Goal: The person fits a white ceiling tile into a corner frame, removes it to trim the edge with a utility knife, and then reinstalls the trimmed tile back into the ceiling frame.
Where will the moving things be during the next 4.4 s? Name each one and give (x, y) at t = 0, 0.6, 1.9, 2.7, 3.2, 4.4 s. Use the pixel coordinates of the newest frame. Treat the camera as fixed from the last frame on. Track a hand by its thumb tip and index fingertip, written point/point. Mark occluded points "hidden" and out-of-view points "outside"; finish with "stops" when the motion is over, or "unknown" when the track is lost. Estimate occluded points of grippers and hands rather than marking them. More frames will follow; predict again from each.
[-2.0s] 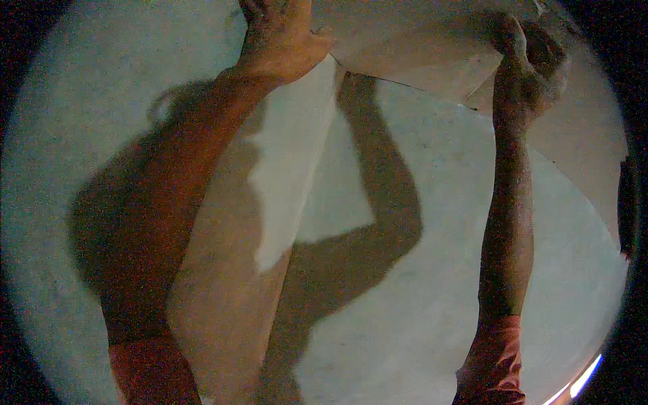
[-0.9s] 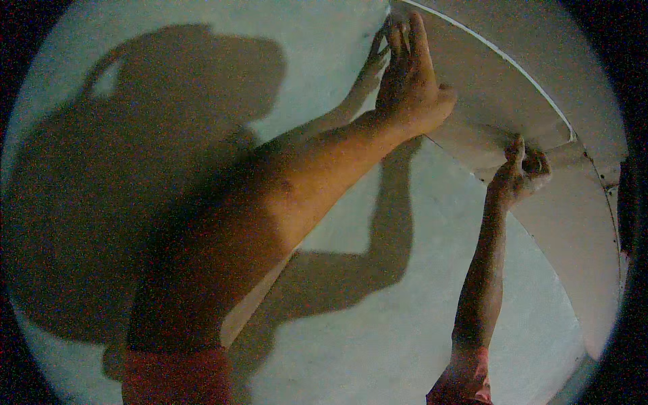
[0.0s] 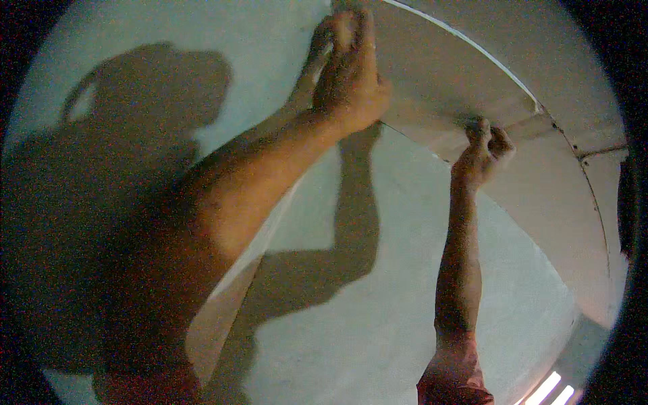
white square ceiling tile: (430, 81) (454, 88) (373, 33) (246, 46) (352, 96) hidden
left hand: (384, 77)/(364, 7) (380, 56)/(317, 15) (233, 14)/outside (196, 54)/(166, 28) (268, 86)/(244, 49) unknown
right hand: (482, 121)/(493, 130) (527, 121)/(546, 133) (474, 74)/(557, 90) (316, 63)/(381, 64) (410, 129)/(447, 128) unknown

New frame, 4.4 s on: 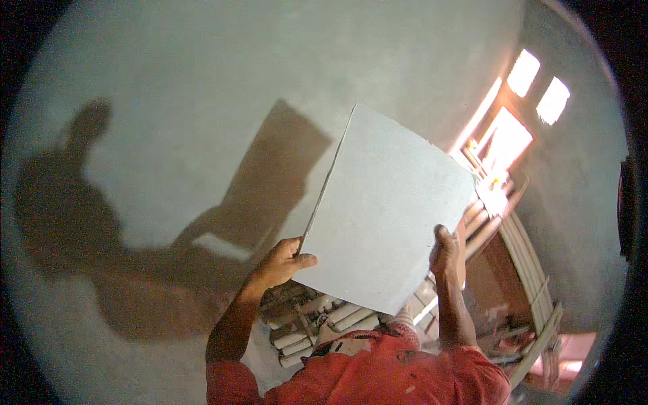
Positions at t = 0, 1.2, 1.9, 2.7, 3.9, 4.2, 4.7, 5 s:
white square ceiling tile: (385, 208) (378, 222) (403, 228) (397, 226) (390, 226) stops
red utility knife: hidden hidden (431, 302) (405, 249) (403, 238) (401, 238) stops
left hand: (317, 257)/(320, 249) (364, 204)/(361, 200) (402, 220)/(404, 217) stops
right hand: (442, 226)/(441, 215) (409, 221)/(407, 218) (431, 306)/(435, 308) (407, 254)/(405, 251) (402, 243)/(405, 238) (400, 244)/(402, 237) (400, 245)/(402, 240) (397, 246)/(399, 242)

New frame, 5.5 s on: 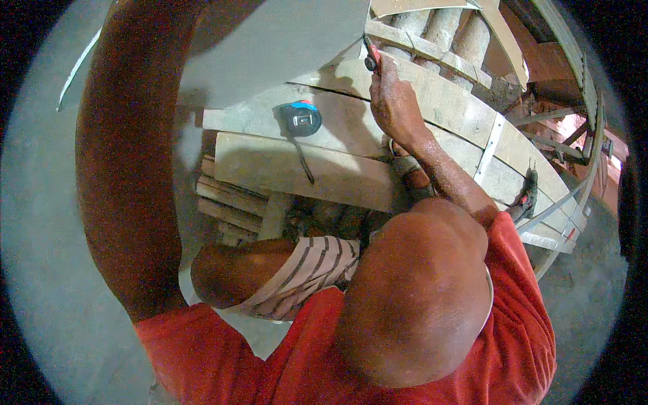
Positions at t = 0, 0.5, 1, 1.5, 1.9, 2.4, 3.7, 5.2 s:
white square ceiling tile: (268, 43) (271, 40) (267, 38) (265, 32) (264, 37) (265, 34) (278, 23) (307, 16)
red utility knife: (373, 56) (369, 54) (367, 54) (369, 71) (370, 62) (366, 62) (359, 54) (361, 69)
right hand: (376, 81)/(382, 62) (372, 79)/(380, 69) (373, 80)/(382, 69) (374, 83)/(380, 78) (374, 81)/(380, 75) (370, 80)/(376, 77) (370, 71)/(377, 68) (367, 89)/(372, 80)

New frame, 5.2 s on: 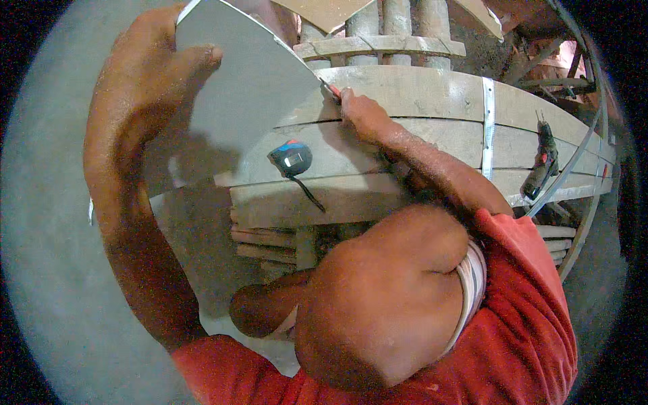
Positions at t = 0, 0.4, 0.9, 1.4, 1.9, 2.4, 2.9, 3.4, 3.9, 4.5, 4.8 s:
white square ceiling tile: (231, 101) (229, 98) (229, 99) (230, 99) (226, 102) (212, 111) (225, 95) (226, 93) (232, 109) (227, 105) (225, 110)
red utility knife: (334, 92) (327, 92) (336, 97) (329, 88) (332, 96) (322, 93) (326, 88) (325, 83) (333, 94) (331, 90) (398, 90)
left hand: (213, 52)/(203, 37) (215, 62)/(204, 47) (216, 59)/(204, 42) (211, 59)/(200, 48) (209, 61)/(198, 45) (201, 63)/(188, 50) (213, 56)/(199, 45) (218, 57)/(204, 44) (214, 60)/(204, 47) (212, 57)/(201, 45) (199, 66)/(192, 50)
right hand: (345, 111)/(348, 99) (340, 108)/(344, 99) (349, 112)/(352, 104) (336, 100)/(342, 92) (343, 109)/(347, 102) (333, 107)/(338, 99) (337, 101)/(342, 95) (338, 104)/(343, 97) (341, 101)/(345, 98) (344, 110)/(348, 103) (410, 111)/(411, 98)

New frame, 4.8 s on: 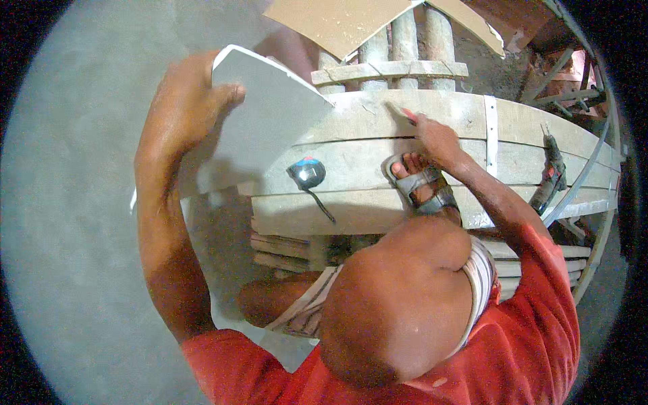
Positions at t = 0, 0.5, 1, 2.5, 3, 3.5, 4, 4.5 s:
white square ceiling tile: (253, 127) (196, 152) (106, 263) hidden hidden hidden hidden hidden
red utility knife: (408, 115) (414, 121) (437, 140) hidden hidden hidden hidden hidden
left hand: (235, 92)/(230, 78) (122, 157)/(114, 148) (77, 331)/(68, 321) unknown
right hand: (418, 135)/(420, 123) (334, 81)/(325, 80) (196, 15)/(207, 27) unknown

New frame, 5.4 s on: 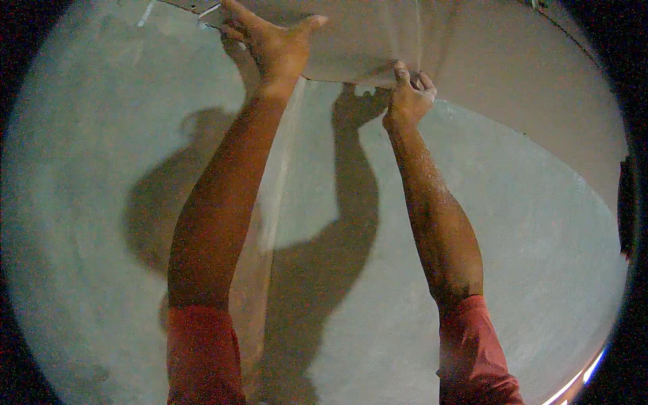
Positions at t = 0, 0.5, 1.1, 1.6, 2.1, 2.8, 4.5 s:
white square ceiling tile: (334, 30) (345, 25) (329, 32) (328, 29) (353, 17) (346, 3) (390, 20)
left hand: (303, 17)/(222, 2) (312, 15)/outside (277, 15)/(187, 0) (265, 9)/outside (313, 13)/outside outside (308, 27)/outside
right hand: (397, 64)/(418, 77) (406, 75)/(414, 77) (415, 85)/(420, 85) (417, 82)/(417, 83) (437, 94)/(438, 96) (456, 87)/(454, 91) (461, 97)/(468, 100)

